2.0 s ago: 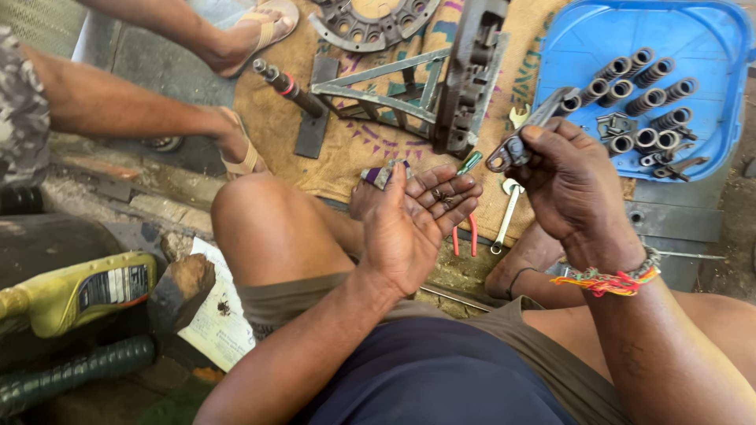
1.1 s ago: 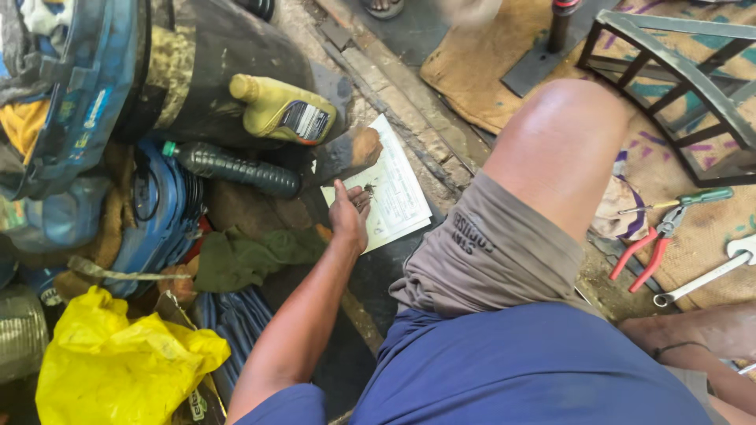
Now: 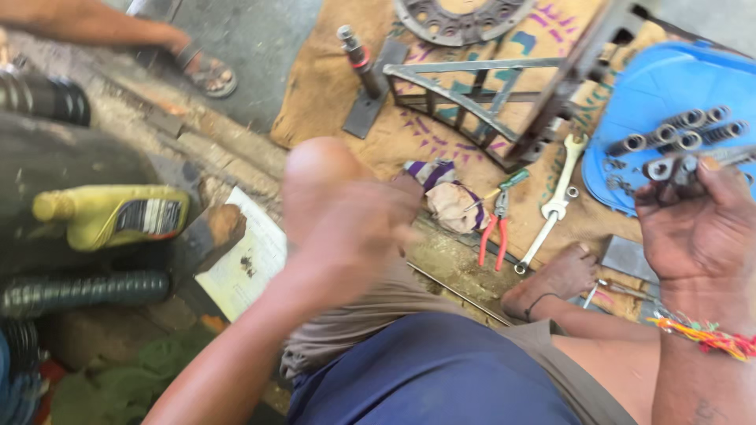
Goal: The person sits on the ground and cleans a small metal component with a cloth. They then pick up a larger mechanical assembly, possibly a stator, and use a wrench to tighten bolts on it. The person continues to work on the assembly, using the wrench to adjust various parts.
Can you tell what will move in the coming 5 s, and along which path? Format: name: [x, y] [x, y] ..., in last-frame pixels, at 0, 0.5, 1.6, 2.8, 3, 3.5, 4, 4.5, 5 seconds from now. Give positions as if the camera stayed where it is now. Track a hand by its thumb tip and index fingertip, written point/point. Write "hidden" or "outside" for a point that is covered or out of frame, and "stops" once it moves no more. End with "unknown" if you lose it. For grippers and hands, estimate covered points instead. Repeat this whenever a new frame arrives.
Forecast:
metal clutch release lever: [691, 166] [706, 159] hidden hidden hidden hidden hidden hidden hidden
beige and purple striped cloth: [448, 198] [445, 207] [741, 149] [727, 218] [744, 233] [732, 222] [702, 207] [737, 228] [729, 218]
left hand: [386, 237]/[404, 223] [468, 222]/[465, 199] [707, 168]/[717, 118] [700, 187]/[725, 183] [714, 208]/[732, 188] [733, 198]/[681, 209] [705, 171]/[676, 180] [694, 213]/[687, 209] [683, 208]/[675, 202]
right hand: [704, 174]/[703, 183] [720, 170]/[729, 168] outside [718, 255]/[739, 227] outside [748, 209]/outside [679, 227]/[698, 193] [714, 232]/[725, 210] [705, 238]/[708, 232]

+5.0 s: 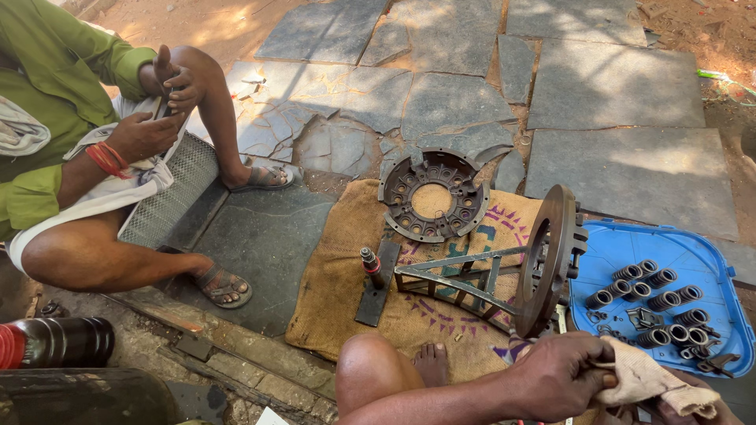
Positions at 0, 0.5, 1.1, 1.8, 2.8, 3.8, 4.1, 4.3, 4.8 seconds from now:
metal clutch release lever: hidden hidden outside [638, 412] [604, 397] [627, 400] [625, 393] [628, 402] [629, 403]
beige and purple striped cloth: [644, 380] [650, 407] [636, 398] [647, 386] outside outside outside outside outside
left hand: [609, 381]/[602, 375] [622, 385]/[619, 399] [619, 355]/[623, 383] [658, 415]/[632, 368] [599, 371]/[620, 369] [629, 421]/[631, 354] outside/[631, 351] outside/[633, 353] outside/[631, 368]
right hand: [647, 385]/[648, 379] [662, 422]/outside outside outside [664, 401]/[650, 385] [653, 417]/[654, 407] outside/[669, 411] [668, 412]/[664, 396] [657, 414]/[660, 405]

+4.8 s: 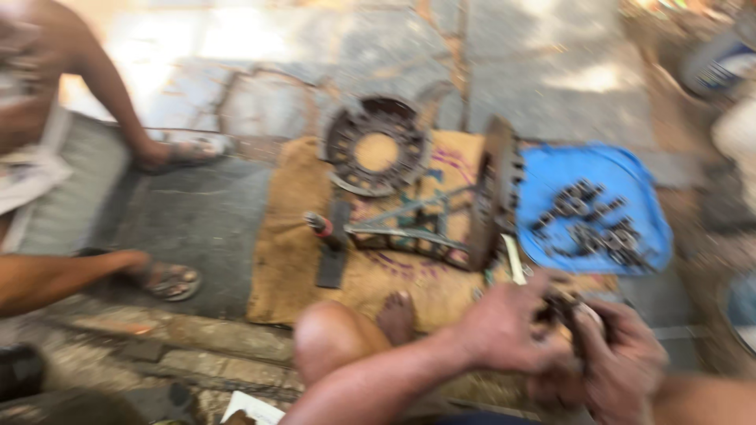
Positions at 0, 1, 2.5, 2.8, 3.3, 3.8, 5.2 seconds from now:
metal clutch release lever: [560, 312] [557, 309] [562, 334] [567, 343] [546, 321] [557, 345] [530, 314]
beige and purple striped cloth: [565, 342] [574, 334] hidden [596, 329] [565, 317] [579, 342] [565, 350]
left hand: [563, 345]/[561, 282] [567, 337]/[554, 299] [569, 364]/[570, 297] [571, 376]/[571, 309] [564, 348]/[551, 277] [572, 381]/[564, 311] [520, 276]/[550, 295]
right hand: [582, 314]/[584, 306] [578, 303]/[581, 298] [584, 318]/[589, 311] [624, 306]/[612, 302] [566, 327]/[563, 304] [602, 327]/[568, 330] [596, 323]/[583, 304]

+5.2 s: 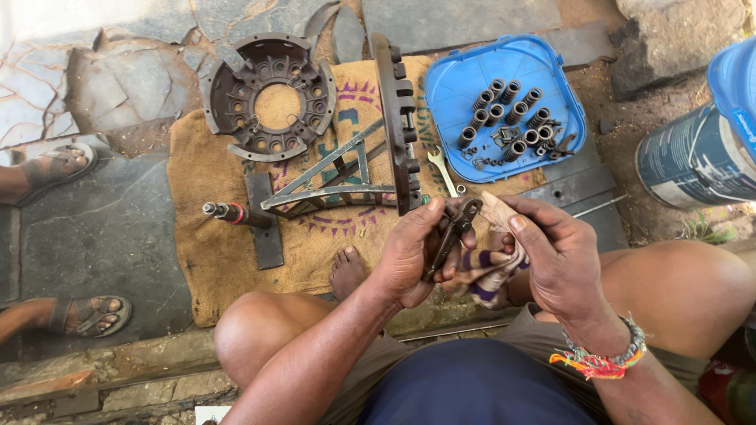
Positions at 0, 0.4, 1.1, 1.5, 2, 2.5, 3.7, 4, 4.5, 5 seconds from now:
metal clutch release lever: [452, 234] [435, 214] [456, 200] [456, 200] [462, 201] [451, 200] [452, 194] [470, 201] [458, 205] [467, 198]
beige and purple striped cloth: [493, 257] [462, 221] [477, 214] [508, 187] [461, 224] [449, 271] [476, 210] [451, 220] [459, 248] [469, 233]
left hand: [433, 199]/[468, 206] [415, 178]/[459, 187] [452, 186]/[460, 168] [440, 179]/[471, 168] [439, 189]/[471, 179] [453, 171]/[451, 168] [436, 171]/[450, 186] [455, 183]/[473, 190] [445, 179]/[451, 179] [459, 182]/[456, 182]
right hand: [515, 221]/[501, 206] [475, 227]/[474, 205] [458, 206]/[460, 195] [500, 175]/[506, 159] [464, 205]/[459, 200] [466, 216]/[467, 195] [459, 200]/[469, 192] [471, 196]/[477, 183] [468, 203]/[463, 186] [486, 206]/[473, 192]

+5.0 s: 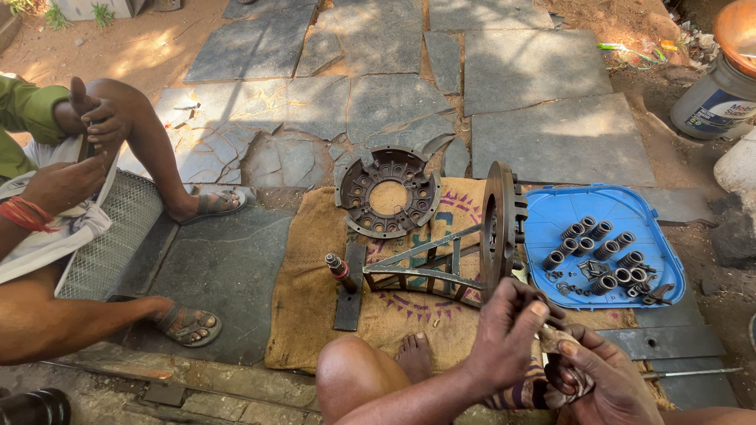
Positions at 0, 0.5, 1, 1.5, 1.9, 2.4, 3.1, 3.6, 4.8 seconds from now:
metal clutch release lever: [546, 319] [547, 308] [551, 299] [562, 327] [557, 327] [545, 323] [531, 327] [552, 352] [598, 366]
beige and purple striped cloth: [546, 368] [570, 353] [566, 355] [576, 353] [571, 349] [544, 372] [556, 350] [554, 400] [524, 397]
left hand: [539, 302]/[537, 304] [547, 309]/[546, 311] [540, 299]/[549, 297] [554, 312]/[561, 310] [545, 312]/[563, 321] [531, 303]/[554, 311] [517, 298]/[548, 307] [554, 324]/[555, 307] [496, 251]/[463, 221]
right hand: [566, 345]/[554, 328] [546, 329]/[562, 315] [589, 319]/[589, 311] [580, 329]/[578, 314] [582, 344]/[576, 330] [568, 330]/[573, 314] [558, 336]/[554, 319] [559, 378]/[552, 347] [611, 333]/[600, 348]

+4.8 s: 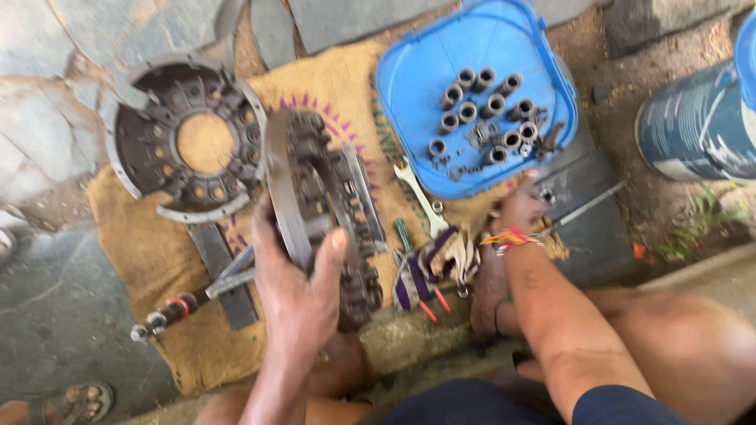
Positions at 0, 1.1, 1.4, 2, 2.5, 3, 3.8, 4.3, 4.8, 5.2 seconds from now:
metal clutch release lever: [515, 210] hidden hidden [368, 212] [372, 213] [381, 232] [358, 251] [354, 260] [354, 256] hidden
heavy ring-shaped clutch pressure plate: [319, 218] [337, 291] [332, 297] [333, 261] [329, 257] [338, 262] [329, 272] [330, 280] [331, 270] [327, 250]
small steel pivot pin: hidden hidden hidden hidden hidden hidden [345, 274] [346, 291] [342, 279] hidden
left hand: [338, 239]/[276, 197] [365, 245]/[285, 198] [354, 248]/[279, 209] [323, 244]/[287, 213] [325, 252]/[290, 213] [331, 244]/[299, 212] [291, 254]/[305, 219] [295, 256]/[309, 223] [282, 251]/[325, 227] [299, 273]/[332, 251]
right hand: [527, 172]/[516, 189] [574, 64]/[570, 57] [480, 159]/[464, 136] [367, 190]/[360, 189] [363, 188]/[347, 197] [377, 205]/[361, 215] [365, 276]/[349, 256] [352, 310]/[333, 230] [350, 298]/[336, 228] [356, 311]/[357, 278]

